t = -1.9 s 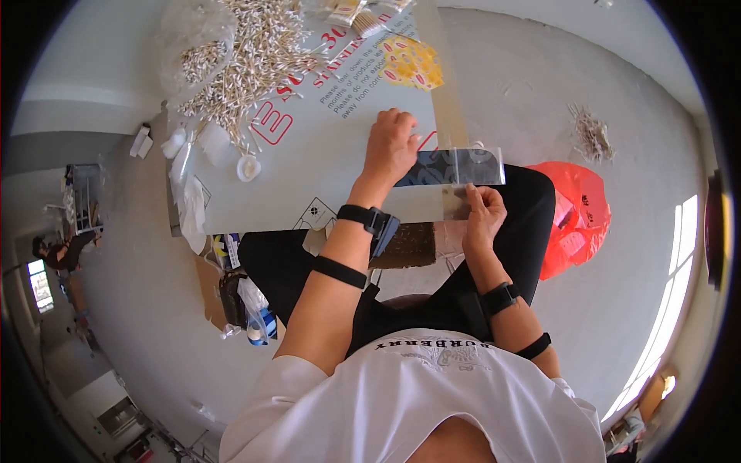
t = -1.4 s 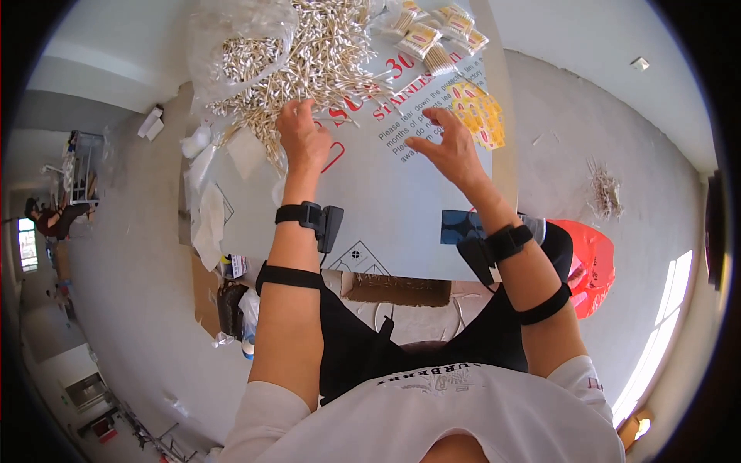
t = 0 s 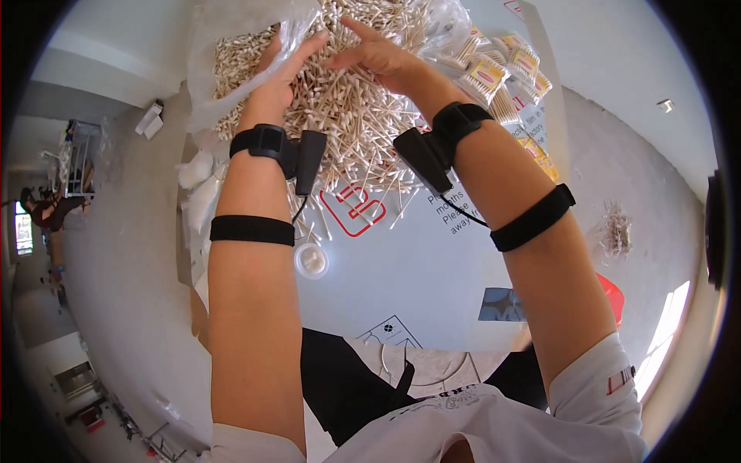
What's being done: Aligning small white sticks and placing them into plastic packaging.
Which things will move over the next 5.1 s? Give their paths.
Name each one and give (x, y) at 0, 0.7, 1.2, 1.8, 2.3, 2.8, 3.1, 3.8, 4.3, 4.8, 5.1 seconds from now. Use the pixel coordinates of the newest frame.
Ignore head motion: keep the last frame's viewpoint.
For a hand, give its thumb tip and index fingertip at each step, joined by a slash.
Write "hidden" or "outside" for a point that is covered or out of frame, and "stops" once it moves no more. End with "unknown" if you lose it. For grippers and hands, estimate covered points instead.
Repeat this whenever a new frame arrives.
large heap of cotton swabs: (342, 98) (345, 94) (340, 104) (363, 133) (380, 147) (378, 153) (373, 160) (369, 173) stops
left hand: (322, 40)/(300, 32) (307, 55)/(266, 48) (301, 57)/(267, 51) (370, 73)/(332, 35) (404, 153)/(379, 114) (388, 136)/(387, 102) (356, 130)/(348, 86) (372, 233)/(370, 233) (398, 282)/(397, 276) (389, 241)/(390, 240) (415, 270)/(417, 267)
right hand: (327, 65)/(344, 24) (353, 84)/(365, 31) (361, 89)/(362, 12) (374, 116)/(374, 44) (422, 184)/(421, 160) (413, 163)/(420, 124) (424, 180)/(413, 152) (458, 247)/(458, 232) (449, 243)/(452, 234) (462, 251)/(466, 251) (467, 252)/(470, 251)

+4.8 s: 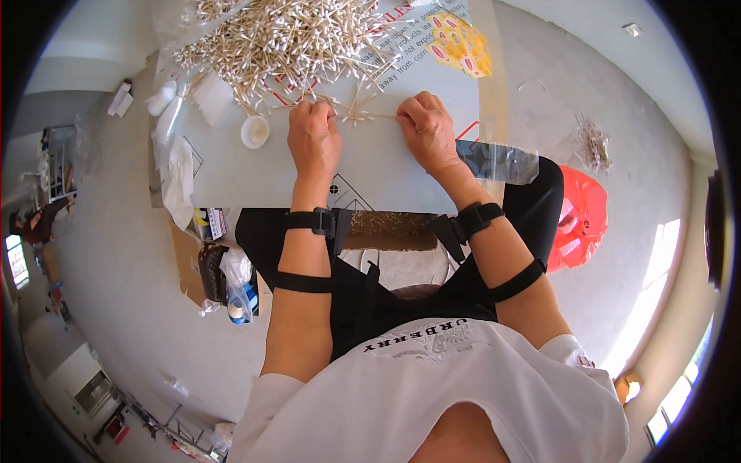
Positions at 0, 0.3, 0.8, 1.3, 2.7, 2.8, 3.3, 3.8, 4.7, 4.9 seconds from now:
small bunch of cotton swabs: hidden (364, 115) (365, 125) (369, 123) (377, 154) stops
left hand: (330, 119)/(329, 116) (359, 142)/(358, 137) (343, 139)/(348, 113) (342, 107)/(344, 99) (336, 120)/(336, 104) (328, 111)/(334, 93) (337, 112)/(330, 87) (340, 113)/(341, 103) (317, 120)/(313, 102) (321, 127)/(319, 111)
right hand: (401, 118)/(404, 116) (407, 119)/(409, 116) (377, 151)/(385, 125) (392, 137)/(393, 136) (398, 150)/(400, 139) (389, 134)/(392, 121) (382, 114)/(385, 111) (392, 138)/(396, 135) (401, 197)/(399, 182) (404, 190)/(407, 182)

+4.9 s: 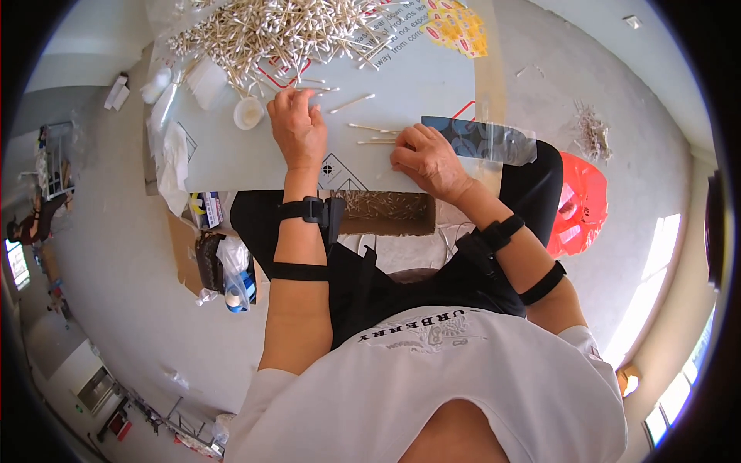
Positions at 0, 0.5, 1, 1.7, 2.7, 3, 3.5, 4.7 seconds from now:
small bunch of cotton swabs: (376, 137) (384, 139) (388, 138) (371, 124) (399, 135) (398, 138) (394, 136) hidden
left hand: (315, 109)/(312, 92) (362, 151)/(360, 124) (375, 151)/(374, 142) (344, 129)/(339, 109) (362, 134)/(364, 130) (374, 139)/(376, 138) (372, 141)/(374, 134) (304, 105)/(303, 91)
right hand: (399, 171)/(403, 162) (415, 139)/(417, 124) (413, 131)/(414, 126) (392, 137)/(393, 117) (421, 143)/(419, 127) (419, 147)/(416, 129) (411, 143)/(411, 129) (324, 91)/(326, 88)

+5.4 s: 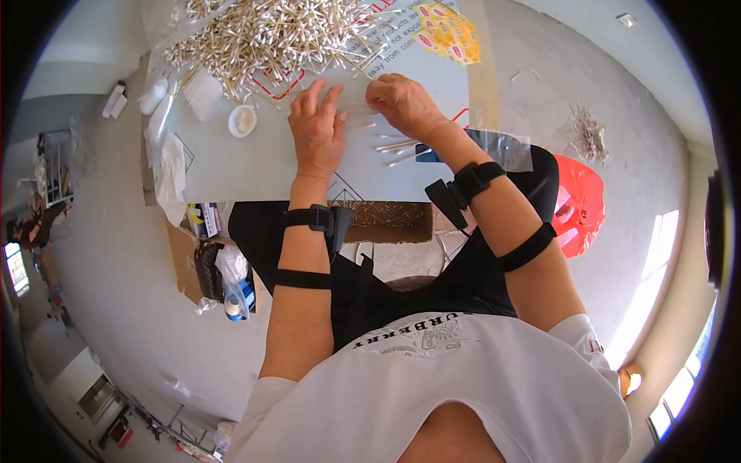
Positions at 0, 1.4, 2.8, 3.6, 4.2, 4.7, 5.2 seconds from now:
small bunch of cotton swabs: (398, 149) (398, 149) (398, 149) (413, 133) (414, 126) stops
left hand: (341, 115)/(338, 91) (371, 127)/(376, 109) (374, 100)/(375, 94) (417, 152)/(391, 107) (421, 138)/(395, 95) (424, 138)/(400, 91) (425, 152)/(406, 102)
right hand: (378, 102)/(377, 99) (379, 81)/(381, 71) (389, 63)/(396, 61) (436, 136)/(436, 117) (443, 104)/(438, 85) (439, 117)/(435, 105) (430, 123)/(433, 123)

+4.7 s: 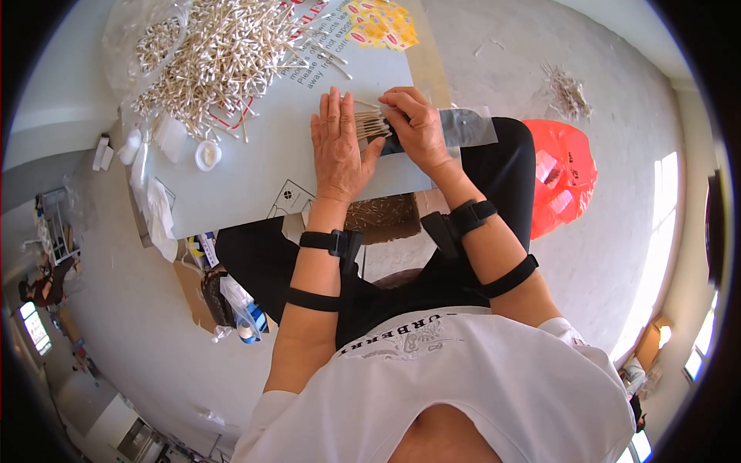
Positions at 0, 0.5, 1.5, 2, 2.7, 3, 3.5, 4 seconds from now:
small bunch of cotton swabs: (368, 124) (369, 124) (371, 126) (385, 126) (386, 126) (386, 129) (396, 129) (386, 133)
left hand: (377, 134)/(342, 93) (385, 147)/(354, 102) (375, 129)/(346, 96) (393, 150)/(369, 102) (392, 151)/(373, 107) (384, 147)/(371, 110) (404, 143)/(378, 102) (342, 115)/(329, 90)
right hand: (389, 109)/(383, 98) (382, 117)/(385, 116) (410, 107)/(399, 93) (406, 132)/(404, 118) (404, 130)/(407, 132) (408, 123)/(410, 118) (422, 106)/(410, 92) (408, 102)/(405, 86)

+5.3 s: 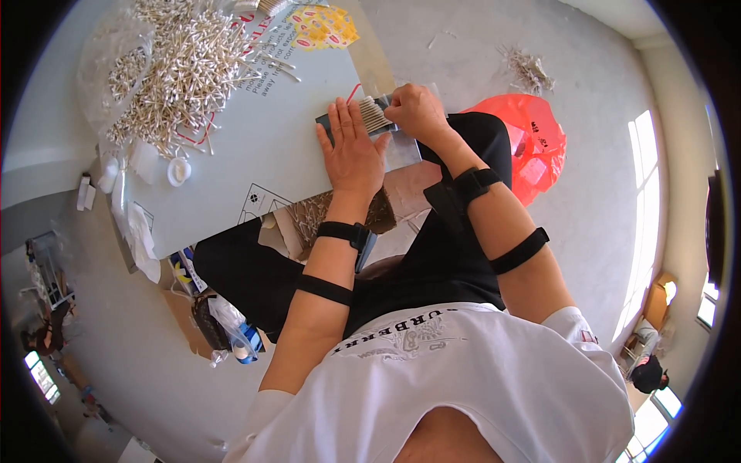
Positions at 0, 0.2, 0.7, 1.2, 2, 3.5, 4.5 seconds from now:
small clear plastic packet: (426, 98) (428, 97) (416, 108) (412, 111) (410, 110) (404, 115) (401, 112)
small bunch of cotton swabs: (370, 115) (375, 117) (384, 114) (390, 114) (399, 115) (388, 119) (387, 115)
small yellow label card: hidden hidden hidden hidden hidden (333, 91) (382, 120)
left hand: (384, 134)/(349, 102) (391, 139)/(360, 104) (378, 120)/(346, 93) (378, 103)/(349, 83) (416, 144)/(394, 96) (328, 86)/(320, 82) (374, 114)/(365, 101)
right hand: (392, 111)/(396, 111) (392, 111)/(398, 113) (441, 94)/(448, 99) (409, 97)/(403, 112) (405, 105)/(403, 114) (401, 103)/(398, 107) (395, 102)/(393, 104)

